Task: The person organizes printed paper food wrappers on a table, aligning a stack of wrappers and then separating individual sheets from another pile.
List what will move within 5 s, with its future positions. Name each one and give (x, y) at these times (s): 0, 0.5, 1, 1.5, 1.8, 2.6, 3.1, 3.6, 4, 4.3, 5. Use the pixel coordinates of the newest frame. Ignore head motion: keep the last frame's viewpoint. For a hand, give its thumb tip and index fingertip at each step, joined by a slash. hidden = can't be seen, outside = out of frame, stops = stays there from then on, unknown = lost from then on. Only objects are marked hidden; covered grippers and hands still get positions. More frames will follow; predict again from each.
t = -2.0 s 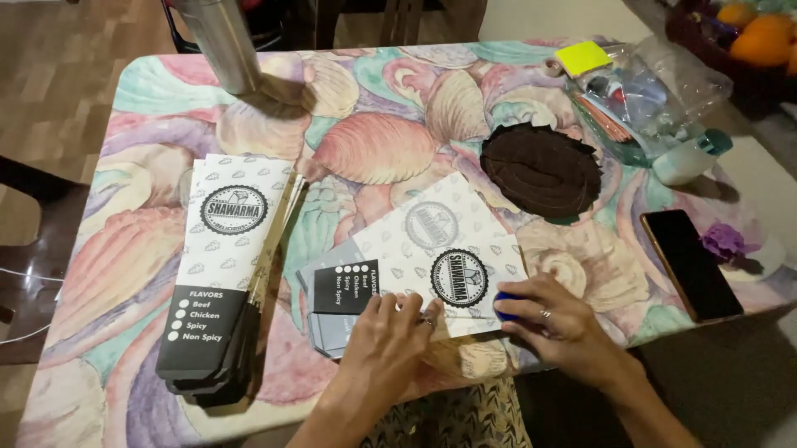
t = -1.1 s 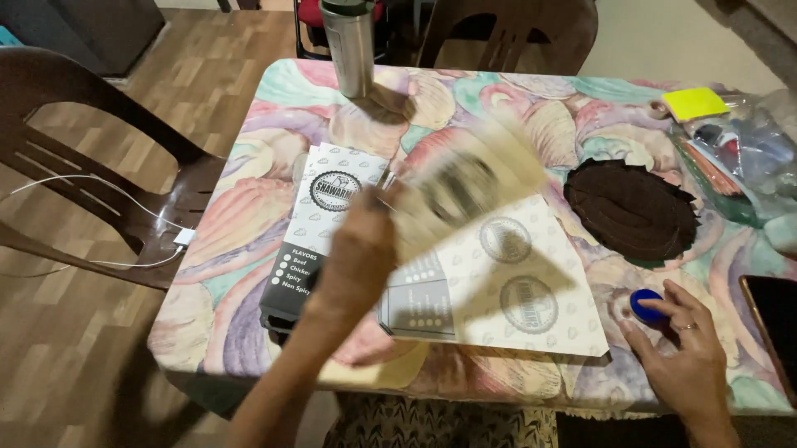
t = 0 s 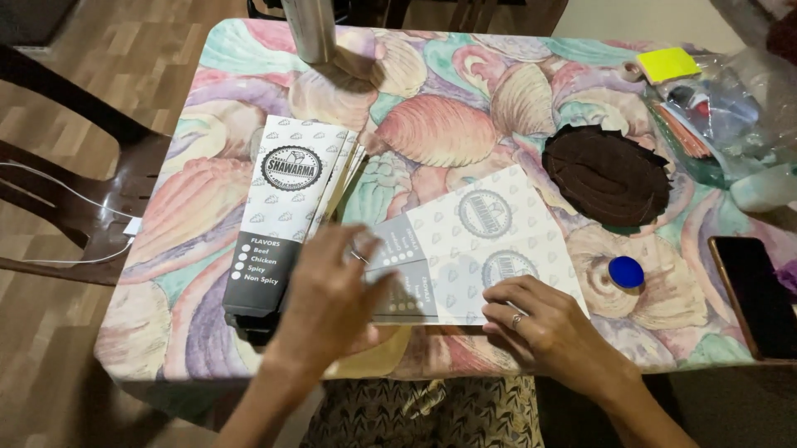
left hand: (401, 270)/(384, 244) (433, 327)/(430, 311) (430, 325)/(433, 312) (435, 321)/(434, 311) (432, 327)/(432, 310) (434, 323)/(429, 307) (416, 320)/(422, 301) (415, 316)/(418, 302) (393, 318)/(384, 309) (390, 314)/(381, 312) (384, 298)/(380, 308)
right hand: (481, 329)/(483, 309) (484, 330)/(488, 314) (488, 327)/(488, 310) (487, 323)/(484, 307) (486, 321)/(486, 308) (482, 315)/(488, 302) (481, 313)/(484, 299) (438, 322)/(441, 309) (440, 326)/(444, 310) (441, 322)/(443, 311) (435, 309)/(437, 304)

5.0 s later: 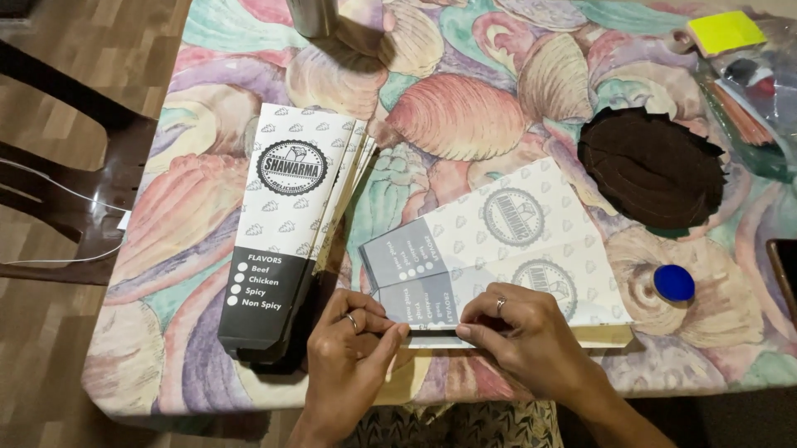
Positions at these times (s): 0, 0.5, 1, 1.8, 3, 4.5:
left hand: (404, 322)/(399, 332) (386, 342)/(412, 319) (433, 374)/(446, 333) (489, 394)/(473, 327) (473, 416)/(511, 326) (480, 406)/(508, 321)
right hand: (460, 330)/(462, 324) (457, 332)/(461, 327) (499, 336)/(507, 331) (528, 336)/(543, 331) (560, 332)/(569, 328) (658, 305)/(666, 295)

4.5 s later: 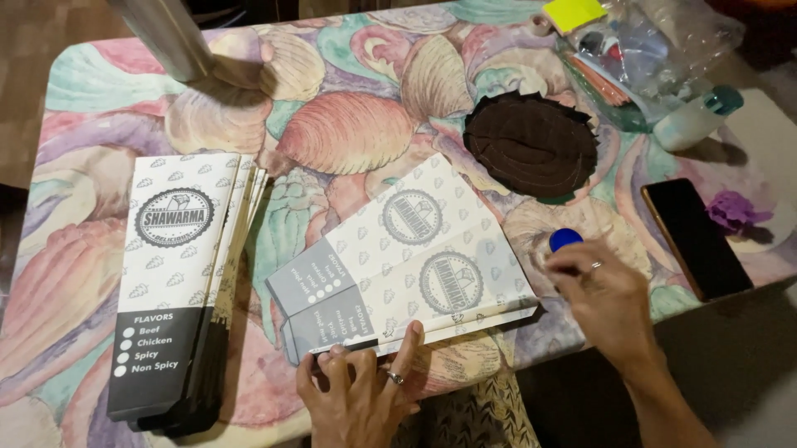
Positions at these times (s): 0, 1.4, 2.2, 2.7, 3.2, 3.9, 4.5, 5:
small jar with blue lid: (565, 244) (519, 309) (493, 321) (429, 337) (399, 350) (393, 350) (373, 359) (376, 360)
left hand: (418, 411)/(412, 325) (394, 372)/(408, 328) (401, 368)/(405, 328) (404, 383)/(360, 348) (392, 376)/(355, 343) (416, 358)/(398, 348) (402, 363)/(382, 352) (402, 373)/(384, 356)
right hand: (549, 274)/(552, 264) (507, 331)/(505, 307) (490, 343)/(477, 321) (425, 366)/(412, 336) (401, 377)/(390, 320) (429, 357)/(413, 344) (418, 357)/(402, 344) (417, 357)/(407, 344)

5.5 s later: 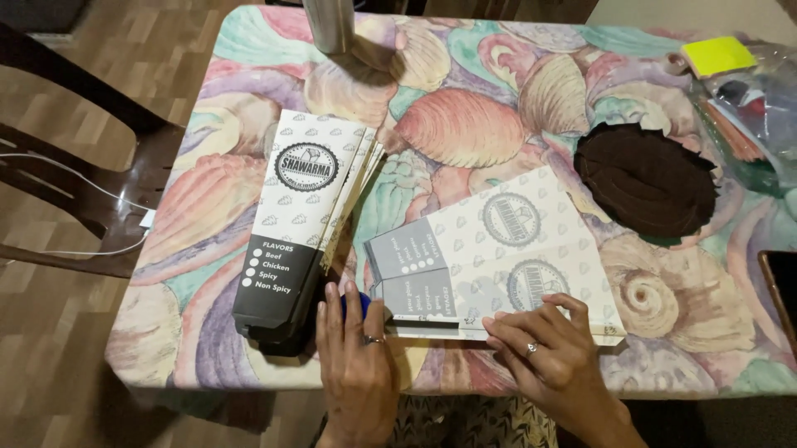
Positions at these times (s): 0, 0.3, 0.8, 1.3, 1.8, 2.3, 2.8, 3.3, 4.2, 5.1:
printed shawarma paper wrapper: (496, 259) (495, 258) (496, 258) (498, 261) (492, 245) (489, 251) (493, 265) (488, 273) stops
left hand: (380, 326)/(378, 301) (417, 353)/(423, 312) (416, 325)/(414, 327) (467, 362)/(446, 335) (483, 341)/(452, 297) (486, 342)/(454, 294) (479, 339)/(450, 306) (422, 315)/(418, 302) (406, 312)/(418, 290) (414, 315)/(421, 311)
right hand: (487, 337)/(487, 324) (488, 338)/(486, 323) (485, 331)/(489, 320) (483, 327)/(485, 322) (471, 316)/(471, 303) (472, 188)/(473, 187) (488, 302)/(478, 286) (483, 311)/(473, 298) (573, 340)/(566, 328) (558, 333)/(561, 321)

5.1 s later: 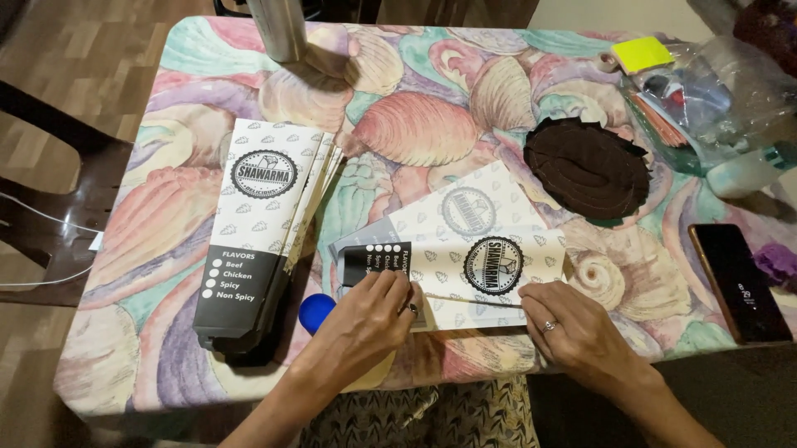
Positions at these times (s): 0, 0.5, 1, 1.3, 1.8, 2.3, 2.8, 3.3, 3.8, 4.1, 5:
small jar with blue lid: (316, 314) (316, 314) (316, 314) (316, 314) (308, 299) (352, 244) (492, 224) (343, 245) (540, 220) (425, 244) (576, 240)
left hand: (387, 311)/(394, 306) (401, 315)/(406, 311) (440, 327)/(423, 310) (497, 379)/(468, 284) (483, 349)/(474, 309) (476, 330)/(484, 326) (446, 314)/(450, 290) (478, 380)/(469, 301) (488, 370)/(459, 290) (482, 380)/(463, 289) (432, 314)/(463, 283)
right hand: (522, 313)/(524, 301) (528, 320)/(519, 301) (534, 326)/(510, 299) (527, 328)/(515, 301) (323, 344)/(302, 311) (363, 259)/(348, 248) (499, 251)/(487, 233) (345, 253)/(334, 247) (540, 244)/(532, 224) (428, 256)/(412, 249) (547, 308)/(546, 284)

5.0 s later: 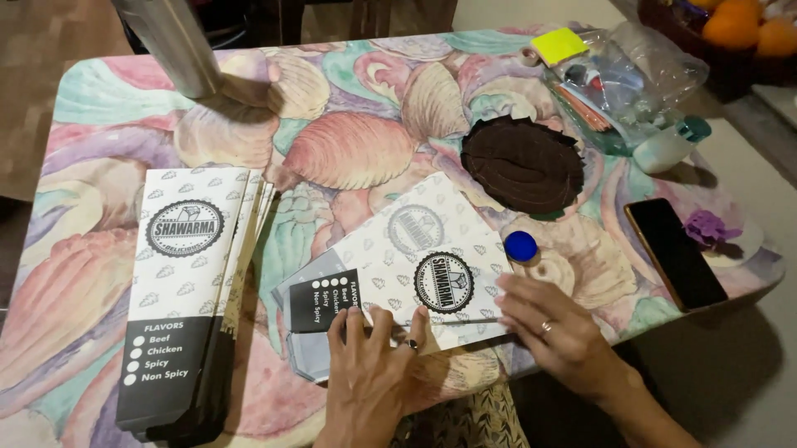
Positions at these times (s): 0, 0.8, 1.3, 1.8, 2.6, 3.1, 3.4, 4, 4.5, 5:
small jar with blue lid: (521, 248) (521, 248) (530, 227) (422, 259) (261, 296) (529, 234) (540, 236) (543, 242) (546, 245) (542, 248)
printed shawarma paper wrapper: (406, 287) (406, 288) (412, 285) (408, 296) (403, 290) (412, 287) (415, 285) (204, 236) (196, 270) (193, 266)
left hand: (393, 347)/(418, 311) (405, 360)/(402, 336) (490, 404)/(446, 306) (436, 344)/(439, 315) (451, 365)/(444, 327) (440, 360)/(444, 306) (414, 337)/(415, 325) (137, 266)/(171, 232) (250, 287)/(156, 250) (256, 282)/(160, 250)
right hand: (503, 323)/(497, 301) (516, 334)/(501, 316) (530, 244)/(527, 221) (457, 272)/(409, 266) (282, 314)/(249, 307) (532, 247)/(523, 224) (539, 252)/(539, 217) (541, 256)/(539, 222) (544, 262)/(551, 227) (456, 347)/(453, 323)

